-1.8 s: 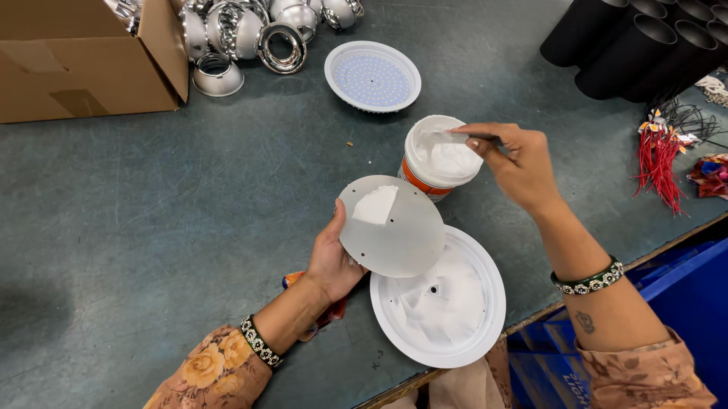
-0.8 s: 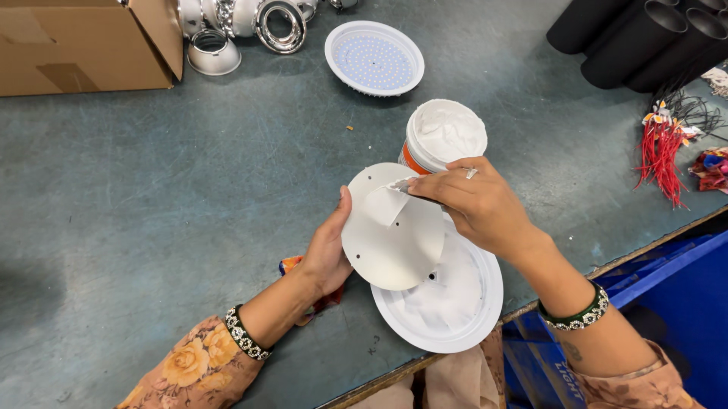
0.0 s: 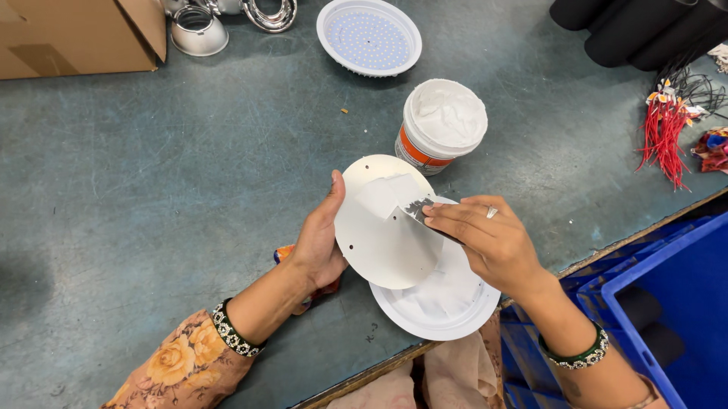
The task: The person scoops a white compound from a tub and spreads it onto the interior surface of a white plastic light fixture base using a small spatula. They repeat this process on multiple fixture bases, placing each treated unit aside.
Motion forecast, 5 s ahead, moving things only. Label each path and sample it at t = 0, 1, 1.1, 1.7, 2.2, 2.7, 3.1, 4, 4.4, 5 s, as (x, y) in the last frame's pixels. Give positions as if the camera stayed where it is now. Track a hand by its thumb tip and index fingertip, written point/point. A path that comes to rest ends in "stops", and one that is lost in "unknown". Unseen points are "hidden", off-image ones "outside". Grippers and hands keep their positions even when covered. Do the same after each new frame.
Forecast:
small metal spatula: (424, 214) (447, 220) (448, 216) (450, 200) (444, 207) (440, 228) (431, 247) (468, 234) (468, 208) (463, 225)
left hand: (336, 174)/(381, 181) (337, 178)/(381, 183) (335, 177)/(382, 181) (339, 178)/(382, 179) (337, 180)/(382, 181) (333, 179)/(378, 177) (329, 180)/(371, 175) (341, 184)/(384, 179) (350, 188)/(392, 184) (344, 186)/(389, 182)
right hand: (453, 225)/(430, 218) (470, 235)/(457, 227) (472, 230)/(459, 224) (475, 212)/(459, 206) (471, 221)/(452, 212) (463, 247)/(445, 234) (457, 268)/(438, 252) (481, 244)/(468, 230) (495, 224)/(477, 206) (479, 237)/(465, 223)

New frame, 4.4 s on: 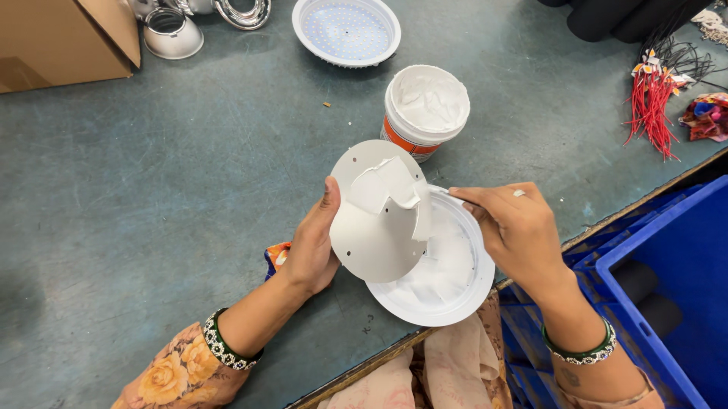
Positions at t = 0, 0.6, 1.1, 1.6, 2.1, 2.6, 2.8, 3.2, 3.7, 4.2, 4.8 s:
round metal plate with holes: (380, 211) (376, 208) (378, 212) (365, 204) (374, 209) (360, 204) (359, 200) (372, 210) (362, 204) (347, 196) (365, 206)
small metal spatula: (450, 193) (448, 211) (443, 199) (394, 239) (402, 197) (379, 248) (393, 248) (425, 184) (410, 223) (381, 241) (421, 221)
left hand: (329, 181)/(374, 174) (322, 179)/(370, 172) (328, 182)/(372, 176) (314, 180)/(352, 171) (323, 183)/(368, 173) (311, 181)/(350, 172) (309, 179)/(348, 170) (318, 182)/(361, 173) (306, 180)/(346, 173) (290, 175)/(334, 166) (307, 174)/(351, 171)
right hand: (479, 207)/(459, 191) (465, 221)/(450, 209) (471, 215)/(452, 197) (421, 253)/(400, 233) (421, 209)/(408, 197) (404, 276)/(383, 254) (423, 265)/(402, 247) (448, 193)/(429, 182) (430, 231)/(414, 219) (411, 259)/(391, 244) (447, 236)/(429, 224)

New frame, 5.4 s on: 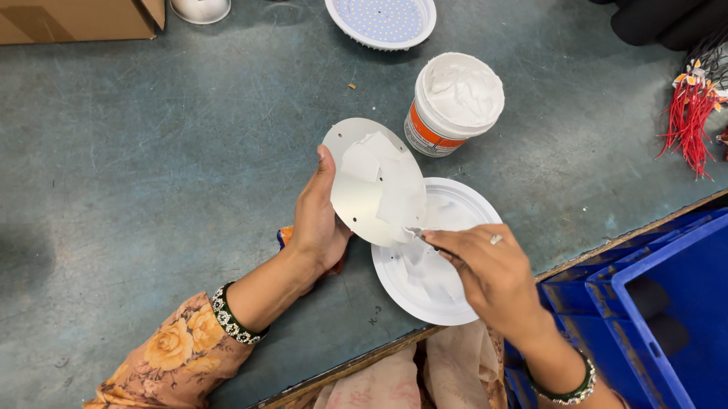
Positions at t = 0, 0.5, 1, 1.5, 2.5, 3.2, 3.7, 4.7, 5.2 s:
round metal plate with holes: (374, 182) (395, 199) (382, 196) (371, 190) (384, 195) (362, 184) (360, 183) (368, 183) (400, 207)
small metal spatula: (421, 235) (421, 220) (388, 217) (377, 243) (407, 217) (405, 256) (395, 271) (408, 264) (486, 250)
left hand: (322, 150)/(362, 149) (349, 164)/(383, 160) (344, 162)/(396, 158) (332, 156)/(382, 151) (340, 156)/(395, 155) (313, 149)/(369, 143) (308, 152)/(362, 139) (308, 151)/(367, 138) (347, 163)/(394, 152)
right hand: (445, 253)/(431, 236) (445, 236)/(431, 218) (410, 239)/(395, 219) (399, 267)/(389, 250) (433, 234)/(415, 217) (425, 273)/(417, 261) (431, 285)/(413, 273) (436, 289)/(418, 275) (501, 270)/(501, 256)

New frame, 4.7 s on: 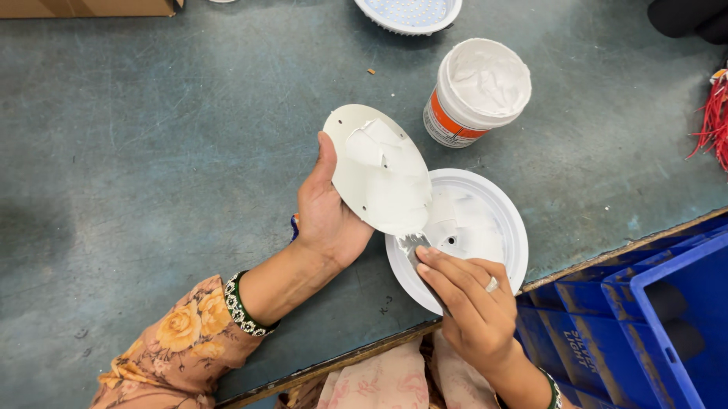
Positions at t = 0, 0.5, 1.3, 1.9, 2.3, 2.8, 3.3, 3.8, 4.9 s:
round metal plate with holes: (378, 170) (410, 194) (425, 253) (423, 192) (379, 208) (373, 210) (375, 202) (377, 201) (377, 208)
small metal spatula: (417, 252) (498, 240) (501, 212) (516, 207) (471, 230) (455, 228) (456, 226) (455, 226) (478, 256)
left hand: (317, 136)/(377, 124) (356, 148)/(405, 139) (384, 158)/(435, 188) (349, 154)/(421, 152) (304, 131)/(397, 114) (291, 139)/(371, 93) (307, 149)/(358, 89) (313, 230)/(364, 92) (328, 146)/(397, 133)
right hand: (446, 278)/(428, 264) (514, 261)/(514, 247) (519, 217)/(514, 204) (528, 219)/(524, 210) (483, 238)/(472, 226) (467, 241)/(460, 231) (464, 241)/(457, 226) (465, 243)/(458, 227) (488, 267)/(482, 248)

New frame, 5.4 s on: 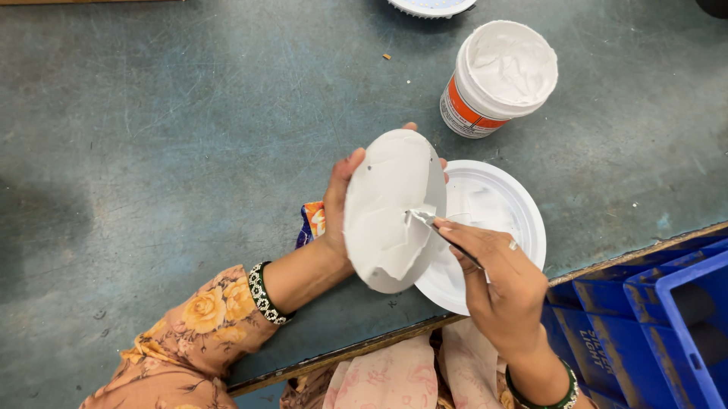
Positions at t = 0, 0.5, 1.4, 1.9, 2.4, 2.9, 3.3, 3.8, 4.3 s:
round metal plate with holes: (395, 211) (387, 195) (386, 194) (377, 193) (375, 191) (388, 194) (381, 191) stops
small metal spatula: (438, 228) (426, 223) (418, 216) (389, 247) (386, 274) (437, 232) (422, 216) (419, 257) (425, 285)
left hand: (353, 149)/(415, 129) (320, 135)/(403, 138) (331, 140)/(397, 138) (326, 139)/(383, 137) (321, 137)/(379, 137) (332, 137)/(398, 136) (326, 136)/(385, 133) stops
right hand: (453, 243)/(446, 224) (441, 243)/(430, 219) (435, 231)/(421, 211) (418, 266)/(394, 244) (409, 296)/(393, 275) (460, 250)/(445, 232) (444, 231)/(427, 212) (451, 272)/(427, 256) (454, 301)/(438, 284)

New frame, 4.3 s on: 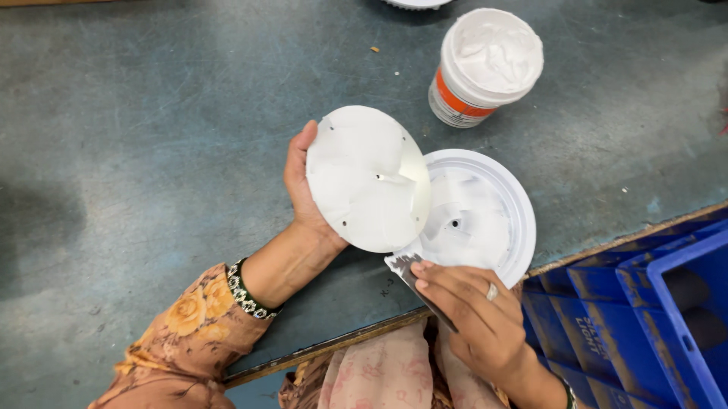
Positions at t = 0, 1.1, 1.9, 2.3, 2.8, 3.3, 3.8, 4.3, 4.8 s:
round metal plate with holes: (367, 178) (367, 177) (385, 205) (383, 202) (386, 202) (383, 199) (377, 195) (375, 191) (373, 190)
small metal spatula: (412, 274) (425, 245) (439, 197) (436, 228) (433, 187) (452, 202) (433, 219) (439, 237) (421, 262)
left hand: (311, 125)/(372, 121) (310, 122)/(377, 117) (337, 143)/(402, 146) (334, 142)/(395, 144) (335, 143)/(401, 144) (336, 141)/(404, 143) (327, 141)/(388, 140) (321, 140)/(380, 138) (319, 140)/(382, 135)
right hand: (441, 290)/(425, 273) (459, 259)/(440, 243) (470, 218)/(450, 204) (467, 252)/(445, 234) (469, 205)/(447, 188) (477, 220)/(462, 204) (459, 237)/(442, 221) (462, 253)/(448, 236) (462, 270)/(438, 257)

